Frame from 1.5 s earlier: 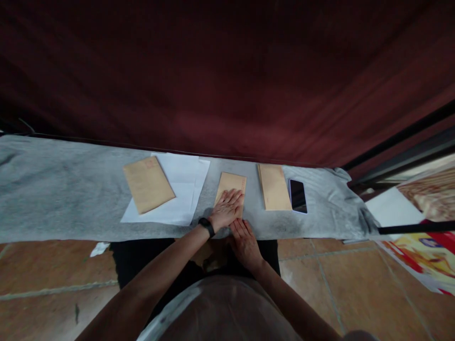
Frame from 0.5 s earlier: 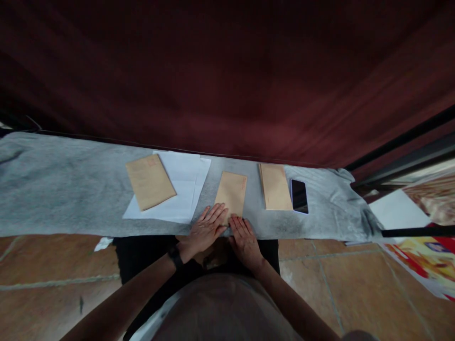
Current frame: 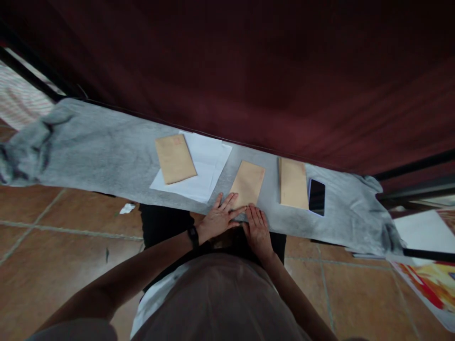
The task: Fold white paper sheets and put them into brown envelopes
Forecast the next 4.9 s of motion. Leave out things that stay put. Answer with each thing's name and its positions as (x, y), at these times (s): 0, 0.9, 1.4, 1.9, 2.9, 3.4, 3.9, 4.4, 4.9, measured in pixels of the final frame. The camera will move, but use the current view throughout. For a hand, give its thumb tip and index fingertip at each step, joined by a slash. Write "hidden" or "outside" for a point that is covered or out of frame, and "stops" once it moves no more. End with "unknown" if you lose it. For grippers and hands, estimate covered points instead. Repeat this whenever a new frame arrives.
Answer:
brown envelope: (246, 186) (246, 184) (245, 185) (244, 186) hidden (294, 183) stops
white paper sheet: (201, 169) (201, 169) (201, 169) (201, 169) (201, 169) (201, 169) (204, 165) (204, 167) (226, 172)
left hand: (239, 225)/(246, 206) (238, 222)/(243, 208) (238, 218)/(240, 202) (229, 202)/(235, 192) (227, 205)/(231, 195) (209, 196)/(202, 183) (204, 200)/(201, 190) (205, 202)/(200, 187) (207, 203)/(205, 186)
right hand: (245, 224)/(246, 209) (242, 213)/(243, 199) (254, 194)/(258, 184) (253, 207)/(253, 202) unknown

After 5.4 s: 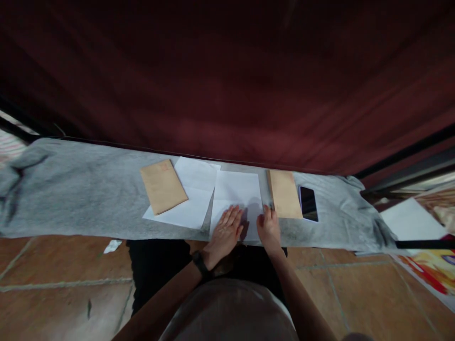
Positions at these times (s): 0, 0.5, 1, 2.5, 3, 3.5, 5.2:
white paper sheet: (237, 204) (239, 200) (240, 200) (238, 201) (238, 202) (239, 199) (249, 163)
left hand: (239, 227)/(242, 211) (236, 219)/(237, 203) (227, 218)/(224, 202) (232, 196)/(234, 185) (228, 185)/(224, 175) (230, 215)/(231, 201) (219, 160)/(213, 161)
right hand: (259, 217)/(260, 207) (241, 214)/(242, 200) (252, 217)/(257, 204) (236, 194)/(235, 185) (244, 183)/(246, 175) (244, 202)/(246, 190) unknown

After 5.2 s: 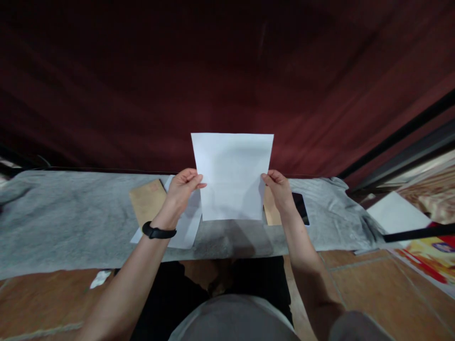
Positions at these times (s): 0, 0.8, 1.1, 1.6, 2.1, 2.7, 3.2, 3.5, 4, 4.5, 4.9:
white paper sheet: (232, 178) (231, 227) (231, 227) (230, 226) (231, 226) (231, 228) (231, 221) (233, 214) (231, 209) stops
left hand: (205, 178)/(200, 179) (203, 237)/(216, 236) (225, 230)/(233, 222) (236, 207)/(237, 197) (228, 231)/(233, 219) (202, 259)/(219, 250) (210, 245)/(213, 241) (211, 226)/(210, 231) (212, 216)/(211, 218) (210, 215)/(209, 207) (235, 212)/(232, 202)

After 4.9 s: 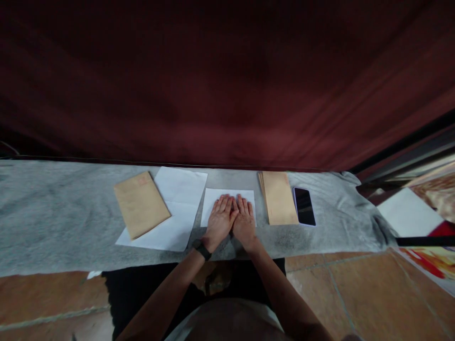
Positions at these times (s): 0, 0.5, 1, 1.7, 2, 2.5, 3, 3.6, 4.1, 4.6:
left hand: (234, 211)/(231, 199) (227, 205)/(229, 192) (222, 204)/(217, 190) (225, 221)/(226, 206) (223, 225)/(220, 209) (221, 239)/(213, 220) (229, 222)/(228, 207) (228, 204)/(223, 192) (222, 221)/(218, 206) (224, 239)/(229, 223)
right hand: (234, 214)/(232, 200) (227, 200)/(228, 190) (242, 207)/(250, 194) (231, 208)/(236, 196) (234, 216)/(239, 202) (243, 222)/(250, 208) (243, 216)/(246, 204) (236, 203)/(239, 191) (241, 206)/(247, 193) (228, 228)/(229, 213)

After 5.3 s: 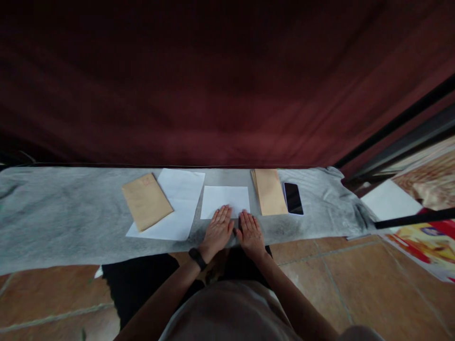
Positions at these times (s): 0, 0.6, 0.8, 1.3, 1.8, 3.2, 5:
left hand: (230, 223)/(229, 210) (233, 200)/(230, 188) (232, 209)/(231, 197) (224, 222)/(221, 207) (224, 209)/(224, 198) (219, 219)/(214, 206) (215, 226)/(218, 234)
right hand: (237, 230)/(241, 215) (236, 230)/(240, 214) (237, 230)/(240, 214) (228, 210)/(229, 199) (230, 201)/(230, 192) unknown

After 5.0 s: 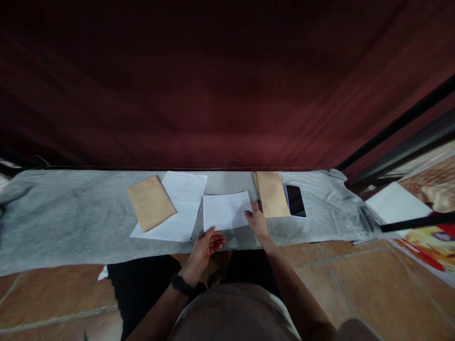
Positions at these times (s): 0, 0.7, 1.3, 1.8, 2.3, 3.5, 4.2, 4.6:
left hand: (217, 227)/(220, 235) (223, 225)/(224, 212) (224, 210)/(219, 198) (232, 223)/(232, 211) (224, 223)/(224, 209) (223, 222)/(222, 208) (214, 227)/(211, 212) (230, 238)/(230, 222)
right hand: (248, 213)/(249, 204) (234, 215)/(231, 204) (234, 208)/(237, 197) (239, 208)/(242, 197) (231, 210)/(232, 199) (238, 213)/(240, 201) (231, 236)/(234, 220) (238, 239)/(237, 224)

